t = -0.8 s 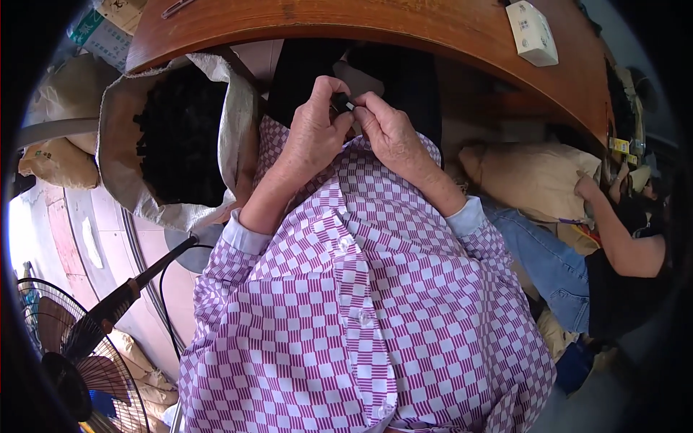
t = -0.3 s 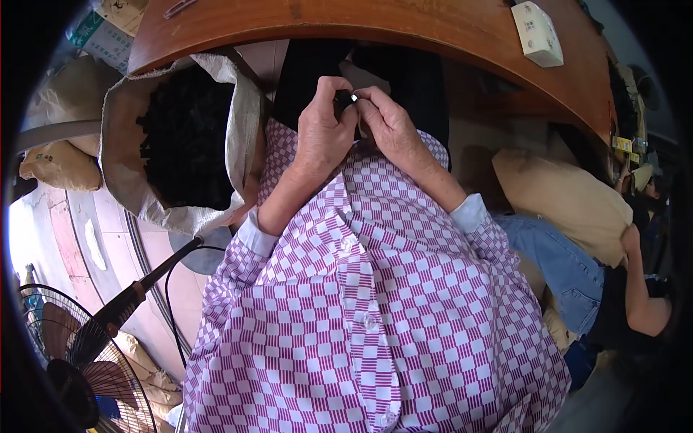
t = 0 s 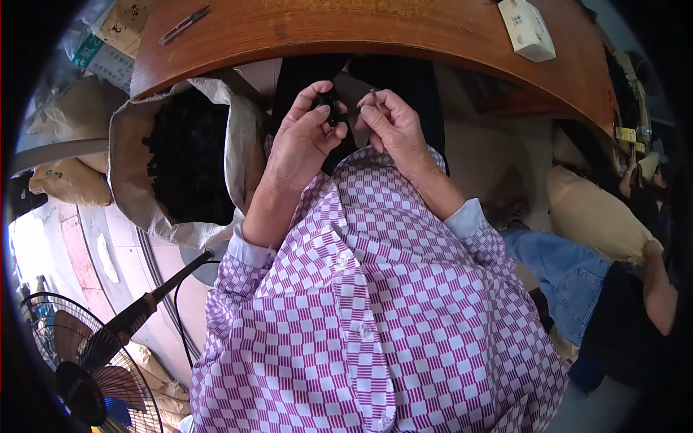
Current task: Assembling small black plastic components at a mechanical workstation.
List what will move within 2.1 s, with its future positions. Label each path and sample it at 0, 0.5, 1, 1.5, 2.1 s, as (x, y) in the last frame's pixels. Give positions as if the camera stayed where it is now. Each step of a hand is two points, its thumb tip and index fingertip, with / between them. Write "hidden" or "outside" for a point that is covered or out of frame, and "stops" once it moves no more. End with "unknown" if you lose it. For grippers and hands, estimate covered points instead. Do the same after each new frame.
small black plastic component: (328, 107) (356, 128) (342, 105) (343, 98) hidden
small thin metal piece: (375, 99) (364, 99) (353, 100) (345, 102) hidden
left hand: (326, 106)/(329, 87) (352, 120)/(367, 105) (343, 119)/(346, 94) (339, 114)/(342, 87) (198, 135)/(191, 113)
right hand: (364, 108)/(359, 107) (367, 117)/(356, 118) (357, 104)/(341, 101) (351, 106)/(337, 94) (397, 40)/(392, 29)

